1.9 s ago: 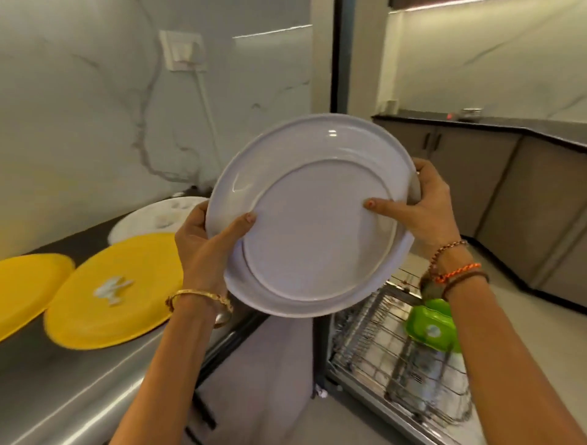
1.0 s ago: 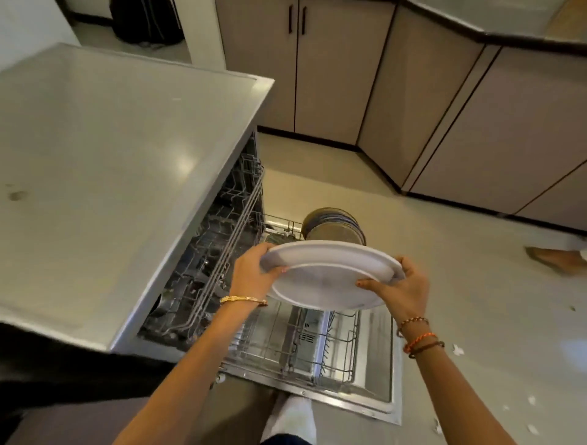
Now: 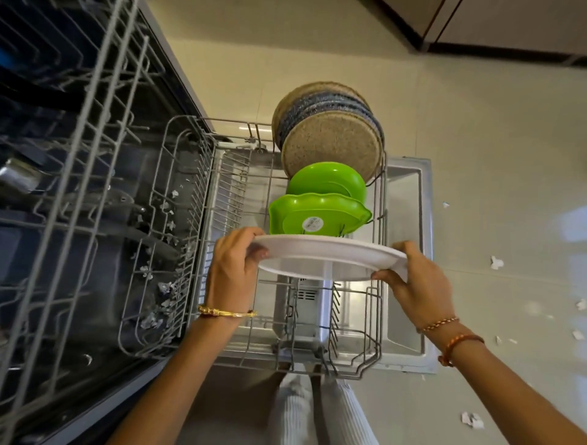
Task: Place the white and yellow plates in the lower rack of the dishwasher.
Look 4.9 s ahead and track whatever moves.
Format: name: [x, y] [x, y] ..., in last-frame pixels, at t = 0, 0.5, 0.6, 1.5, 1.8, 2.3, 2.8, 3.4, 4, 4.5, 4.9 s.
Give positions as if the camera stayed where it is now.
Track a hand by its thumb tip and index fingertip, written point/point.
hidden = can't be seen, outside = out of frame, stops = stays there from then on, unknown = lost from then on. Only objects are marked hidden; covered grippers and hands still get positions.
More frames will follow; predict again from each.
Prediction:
white plate: [328, 256] [329, 253] [330, 255] [314, 236] [313, 230] [312, 222] [317, 243] stops
left hand: [267, 243]/[262, 236] [271, 238]/[262, 230] [274, 243]/[266, 236] [268, 242]/[261, 191] [288, 220]/[278, 175] [293, 239]/[287, 204] [272, 181]/[271, 181] unknown
right hand: [369, 269]/[389, 250] [368, 270]/[390, 254] [368, 267]/[389, 254] [343, 242]/[357, 211] [353, 242]/[371, 204] [351, 231]/[366, 191] [368, 154]/[384, 142] unknown

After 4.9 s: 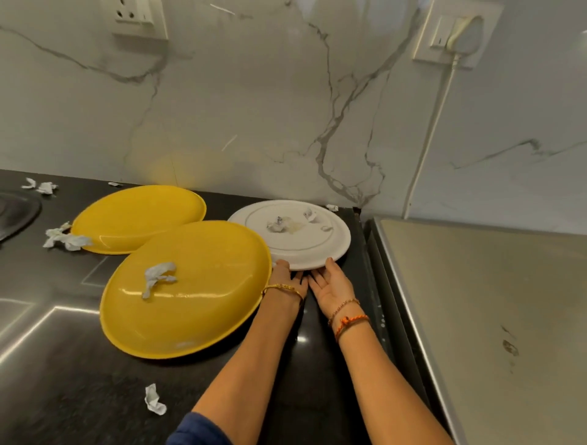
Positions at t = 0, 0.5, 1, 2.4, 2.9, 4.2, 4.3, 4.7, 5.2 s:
white plate with sticker mark: [292, 233] [324, 213] [310, 191] [529, 278] hidden outside outside outside outside
left hand: [291, 259]/[288, 256] [304, 260]/[308, 253] [290, 212]/[290, 209] [348, 180]/[374, 203] unknown
right hand: [323, 259]/[318, 256] [348, 228]/[359, 213] [335, 199]/[349, 182] outside unknown

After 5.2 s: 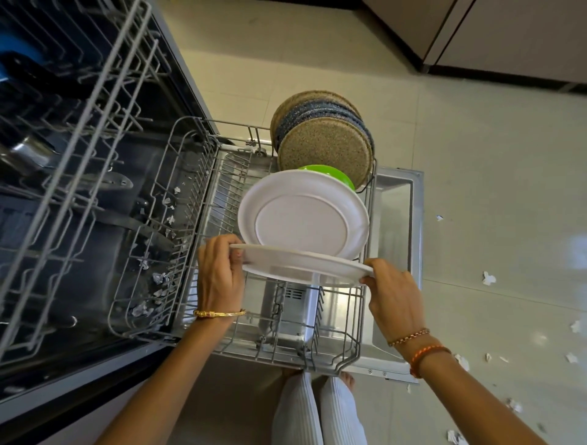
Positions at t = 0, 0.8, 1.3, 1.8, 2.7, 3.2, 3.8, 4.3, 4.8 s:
white plate with sticker mark: [303, 264] [300, 275] [298, 254] [298, 248] [294, 260] [294, 253] stops
left hand: [240, 237]/[242, 248] [243, 266]/[242, 268] [237, 235]/[238, 225] [256, 237]/[230, 198] [256, 255]/[240, 227] [260, 251]/[234, 210] [267, 239]/[248, 217] unknown
right hand: [365, 290]/[365, 276] [355, 283]/[356, 278] [342, 261]/[354, 247] [342, 268]/[355, 235] [337, 263]/[337, 259] [325, 277]/[342, 238] [340, 263]/[333, 253] unknown

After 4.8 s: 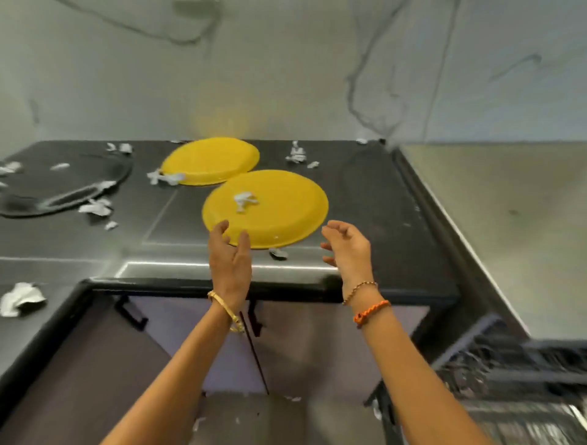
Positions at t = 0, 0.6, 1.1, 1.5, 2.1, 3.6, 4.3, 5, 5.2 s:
yellow plate: [210, 161] [210, 161] [200, 153] [185, 158] [184, 158] [297, 111] outside outside outside
left hand: [240, 230]/[226, 219] [173, 182]/[187, 194] [149, 169]/[163, 181] [165, 184]/[167, 184] [160, 174]/[169, 171] [271, 120]/[257, 95] outside outside outside
right hand: [324, 227]/[324, 225] [261, 148]/[255, 171] [232, 140]/[243, 153] [206, 156]/[216, 166] [203, 167]/[227, 165] [339, 143]/[429, 140] unknown

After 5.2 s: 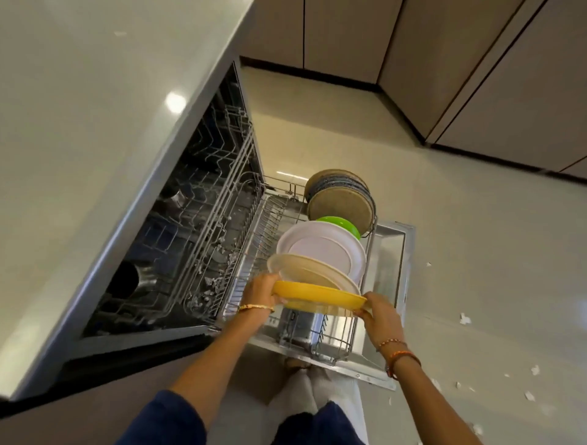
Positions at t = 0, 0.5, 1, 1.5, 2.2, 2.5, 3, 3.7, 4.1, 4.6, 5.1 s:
yellow plate: [319, 295] [316, 314] [313, 310] [311, 317] [311, 312] [307, 315] [319, 311] [312, 293] [305, 288] stops
left hand: [286, 301]/[281, 284] [284, 304]/[280, 294] [279, 308]/[279, 298] [282, 325]/[282, 306] [282, 318]/[283, 304] [276, 319]/[280, 303] [290, 304]/[289, 289] [291, 285]/[290, 265] [252, 295]/[263, 296] unknown
right hand: [355, 309]/[361, 302] [345, 314]/[348, 312] [344, 308]/[347, 305] [349, 328]/[351, 323] [349, 326]/[351, 321] [345, 330]/[348, 325] [351, 317]/[356, 314] [348, 320]/[352, 304] [320, 290]/[321, 263] unknown

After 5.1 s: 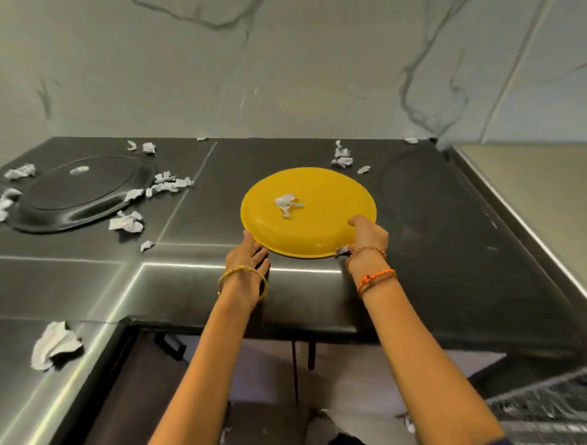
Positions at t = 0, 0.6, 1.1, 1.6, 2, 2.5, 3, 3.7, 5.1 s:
yellow plate: [308, 212] [287, 155] [274, 142] [251, 112] [286, 111] [576, 224] outside outside outside
left hand: [249, 230]/[259, 240] [252, 179]/[254, 180] [240, 159]/[249, 155] [202, 137]/[208, 132] [224, 120]/[227, 120] [484, 153]/[487, 156] outside outside outside
right hand: [348, 222]/[353, 223] [309, 170]/[326, 172] [318, 186]/[329, 178] [294, 162]/[312, 156] [325, 130]/[374, 112] outside unknown

